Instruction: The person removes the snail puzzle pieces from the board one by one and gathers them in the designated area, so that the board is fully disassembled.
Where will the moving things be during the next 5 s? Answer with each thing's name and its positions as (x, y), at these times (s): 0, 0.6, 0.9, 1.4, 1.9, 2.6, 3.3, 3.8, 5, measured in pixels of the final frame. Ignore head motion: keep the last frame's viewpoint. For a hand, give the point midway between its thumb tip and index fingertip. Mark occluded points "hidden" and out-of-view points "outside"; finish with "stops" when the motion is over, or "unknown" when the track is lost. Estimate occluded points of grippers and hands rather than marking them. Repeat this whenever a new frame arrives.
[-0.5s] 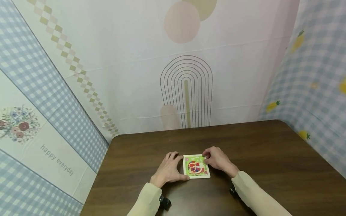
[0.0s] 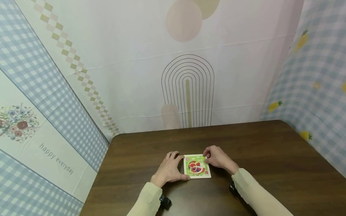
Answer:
green corner puzzle piece: (202, 160) (202, 160) (202, 160) (202, 160) (202, 160) (202, 159) (203, 160) (203, 157) (210, 156)
right hand: (205, 159) (205, 159) (205, 159) (204, 158) (205, 159) (206, 159) (206, 159) (203, 157) (212, 155)

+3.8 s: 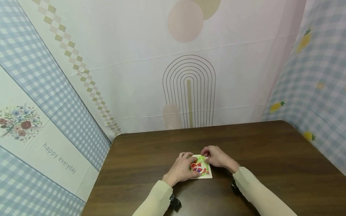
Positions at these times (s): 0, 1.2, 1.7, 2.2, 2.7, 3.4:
green corner puzzle piece: (204, 159) (211, 158) (220, 158) (221, 157) (223, 155) (240, 154)
right hand: (204, 159) (213, 157) (222, 156) (223, 156) (225, 154) (242, 152)

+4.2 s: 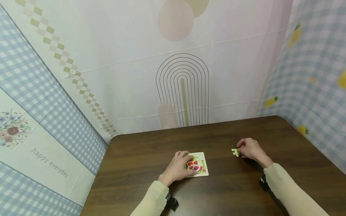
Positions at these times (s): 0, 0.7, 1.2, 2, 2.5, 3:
right hand: (238, 149) (213, 159) (203, 164) stops

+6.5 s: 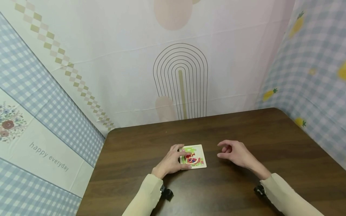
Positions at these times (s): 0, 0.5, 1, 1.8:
right hand: (218, 151) (203, 159) (202, 160) (203, 161)

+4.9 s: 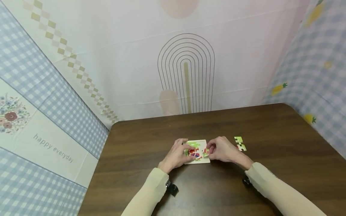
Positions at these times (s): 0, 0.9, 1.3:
red and green corner puzzle piece: (206, 152) (243, 156) (246, 157)
right hand: (209, 154) (245, 159) (248, 159)

